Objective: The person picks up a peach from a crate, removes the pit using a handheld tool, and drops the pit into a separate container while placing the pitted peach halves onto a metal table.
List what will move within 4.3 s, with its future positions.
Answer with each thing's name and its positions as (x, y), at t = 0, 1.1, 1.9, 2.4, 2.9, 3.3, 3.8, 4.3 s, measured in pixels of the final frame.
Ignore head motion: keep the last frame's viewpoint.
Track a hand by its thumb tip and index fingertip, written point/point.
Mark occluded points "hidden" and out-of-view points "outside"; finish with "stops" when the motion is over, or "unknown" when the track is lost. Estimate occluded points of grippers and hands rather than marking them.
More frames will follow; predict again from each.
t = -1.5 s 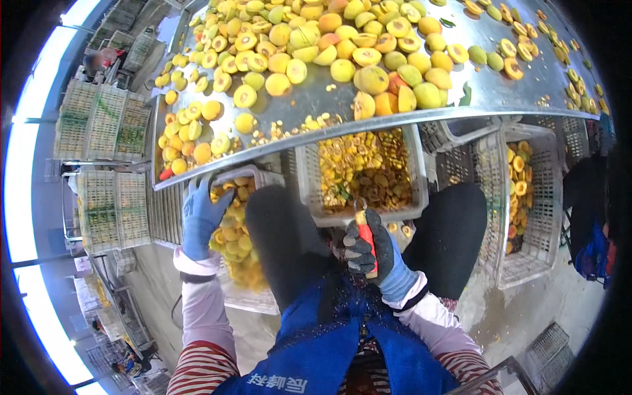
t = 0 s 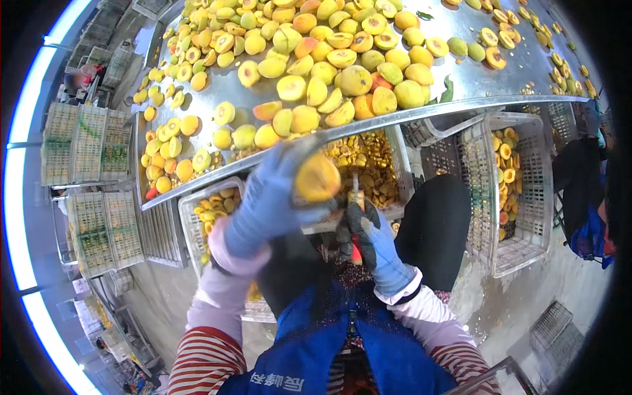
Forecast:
red-handled pitting tool: (355, 225) (347, 254) (339, 269) (345, 284) (345, 275) (347, 251) (333, 249) (353, 260)
yellow peach half: (317, 179) (313, 241) (314, 247) (339, 249) (210, 233) hidden hidden hidden
yellow-green peach half: (283, 121) (283, 121) (283, 121) (283, 121) (283, 121) (288, 116) (315, 223) (329, 247)
left hand: (324, 199)/(319, 136) (284, 217)/(312, 209) (329, 239)/(329, 226) (337, 239)/(349, 235) (215, 229)/(198, 216) (298, 123)/(286, 104) (293, 212)/(322, 194) (330, 256)/(325, 223)
right hand: (360, 204)/(344, 210) (335, 254)/(336, 233) (331, 280)/(329, 252) (351, 260)/(335, 291) (350, 253)/(328, 274) (343, 224)/(331, 240) (333, 271)/(343, 234) (345, 254)/(345, 240)

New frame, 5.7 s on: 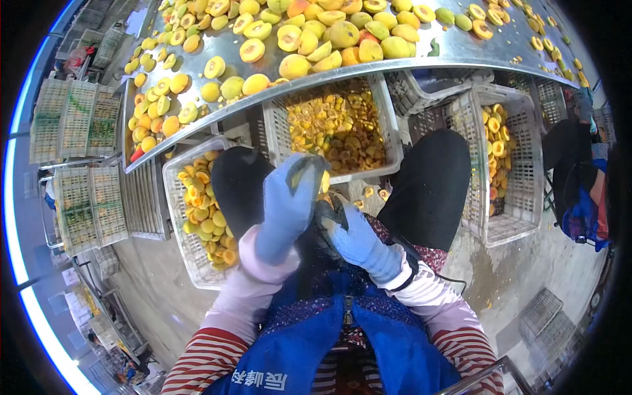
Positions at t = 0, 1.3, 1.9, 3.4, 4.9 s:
red-handled pitting tool: (327, 207) hidden (339, 218) (340, 202) (321, 174)
yellow-green peach half: (310, 179) (317, 205) (314, 199) (193, 204) hidden
orange-yellow peach half: (256, 85) (256, 85) (256, 85) (256, 85) (298, 144)
left hand: (316, 166)/(320, 166) (337, 210)/(330, 196) (333, 192)/(329, 176) (198, 203)/(191, 200) (302, 136)/(308, 122)
right hand: (321, 222)/(320, 204) (356, 218)/(350, 203) (330, 239)/(342, 200) (349, 178)/(327, 202) (313, 197)/(327, 157)

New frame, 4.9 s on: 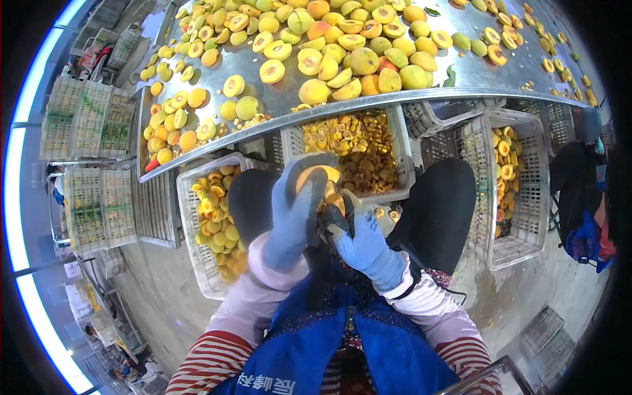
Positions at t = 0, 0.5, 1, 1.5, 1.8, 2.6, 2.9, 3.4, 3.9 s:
red-handled pitting tool: (336, 207) (341, 237) (343, 240) (356, 230) (343, 216) (332, 189) (336, 199) (341, 234) (344, 193)
orange-yellow peach half: (316, 182) (322, 185) (331, 194) (230, 200) hidden hidden hidden hidden hidden
greenish peach half: (248, 108) (248, 108) (248, 108) (248, 108) (248, 108) (312, 161) (315, 175) (318, 199) (302, 185)
left hand: (321, 177)/(327, 162) (340, 185)/(343, 174) (345, 189)/(348, 181) (215, 189)/(227, 182) (240, 112)/(231, 112) (312, 152)/(324, 144) (318, 167)/(324, 153) (338, 213)/(320, 160) (310, 198)/(314, 173)
right hand: (327, 228)/(342, 192) (346, 212)/(328, 230) (351, 211)/(333, 242) (364, 202)/(339, 223) (349, 190)/(333, 216) (327, 214)/(341, 172) (327, 223)/(339, 183) (356, 182)/(324, 164) (330, 205)/(334, 169)

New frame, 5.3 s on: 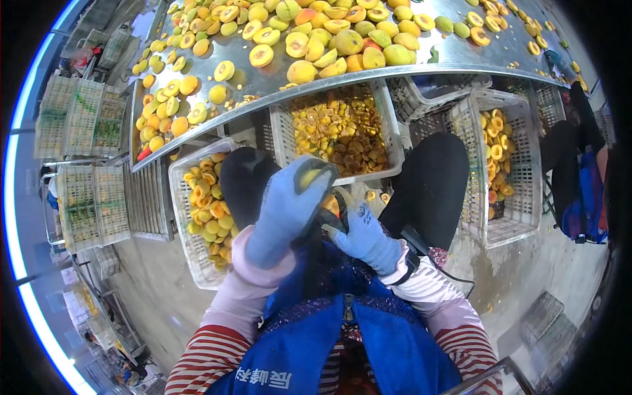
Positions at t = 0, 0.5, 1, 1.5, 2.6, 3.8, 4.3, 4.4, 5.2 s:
red-handled pitting tool: (332, 205) (336, 204) (334, 205) (342, 228) (340, 213) (368, 164) (339, 167) (337, 174) (338, 189)
greenish peach half: (313, 179) (315, 183) (312, 186) (322, 177) (333, 176) hidden hidden hidden hidden
large yellow peach half: (301, 72) (301, 72) (301, 72) (301, 72) (301, 72) (296, 79) (312, 151) (314, 155) (317, 158)
left hand: (329, 178)/(325, 171) (325, 171)/(328, 162) (320, 180)/(318, 164) (340, 172)/(342, 163) (331, 160)/(342, 162) (306, 79)/(300, 62) (309, 143)/(314, 119) (303, 144)/(316, 125) (315, 157)/(309, 147)
right hand: (323, 226)/(337, 187) (324, 225)/(343, 185) (324, 223)/(340, 186) (333, 217)/(324, 209) (343, 187)/(328, 215) (367, 150)/(352, 151) (329, 185)/(345, 163) (330, 194)/(346, 164) (329, 202)/(330, 173)

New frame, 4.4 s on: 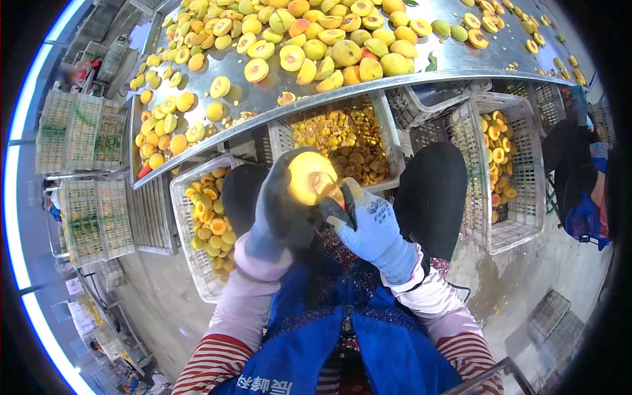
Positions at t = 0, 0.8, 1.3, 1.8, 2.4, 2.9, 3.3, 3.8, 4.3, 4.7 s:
red-handled pitting tool: (336, 196) (337, 210) (326, 203) (337, 205) (351, 207) (340, 252) (349, 243) (344, 241) (350, 238) (372, 226)
large yellow peach half: (311, 178) (300, 190) (269, 211) (291, 213) (319, 192) (321, 204) (335, 207) (323, 206) (330, 198) (311, 192)
left hand: (298, 172)/(312, 150) (312, 183)/(306, 171) (288, 196)/(288, 173) (315, 209)/(308, 189) (338, 197)/(338, 177) (336, 205)/(338, 185) (341, 200)/(350, 187) (332, 198)/(341, 181) (343, 195)/(352, 179) (296, 171)/(317, 170)
right hand: (329, 217)/(345, 185) (329, 224)/(329, 194) (319, 223)/(324, 198) (345, 223)/(334, 210) (346, 230)/(344, 206) (342, 227)/(328, 249) (355, 216)/(335, 247) (345, 213)/(339, 246) (352, 209)/(344, 242) (378, 204)/(359, 230)

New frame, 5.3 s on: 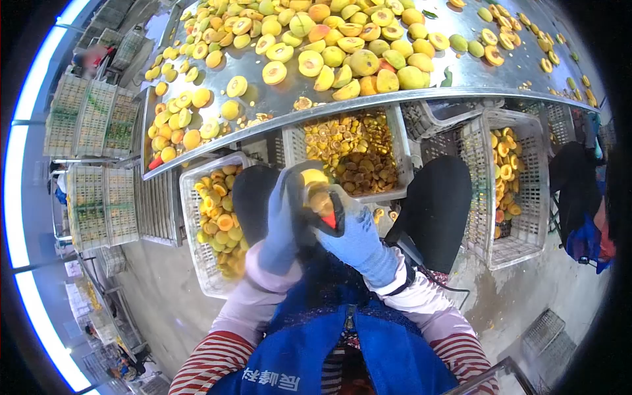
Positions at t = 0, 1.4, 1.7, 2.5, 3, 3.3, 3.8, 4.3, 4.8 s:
red-handled pitting tool: (326, 213) (338, 174) (334, 194) (351, 218) (358, 243) (347, 245) (354, 245) (367, 234) (358, 213)
yellow peach half with red blush: (275, 73) (329, 157) (322, 177) (335, 196) (343, 203) (335, 200) (335, 201) (309, 196) hidden
left hand: (292, 181)/(312, 169) (319, 136)/(331, 136) (317, 161)/(325, 152) (340, 196)/(350, 177) (352, 197)/(361, 185) (347, 200)/(354, 184) (343, 201)/(349, 189) (313, 188)/(321, 188) (235, 113)/(221, 109)
right hand: (309, 225)/(321, 189) (336, 192)/(351, 159) (330, 218)/(346, 182) (345, 239)/(337, 213) (364, 219)/(347, 249) (359, 216)/(338, 245) (356, 221)/(346, 249) (369, 211)/(352, 236) (367, 188)/(352, 202)

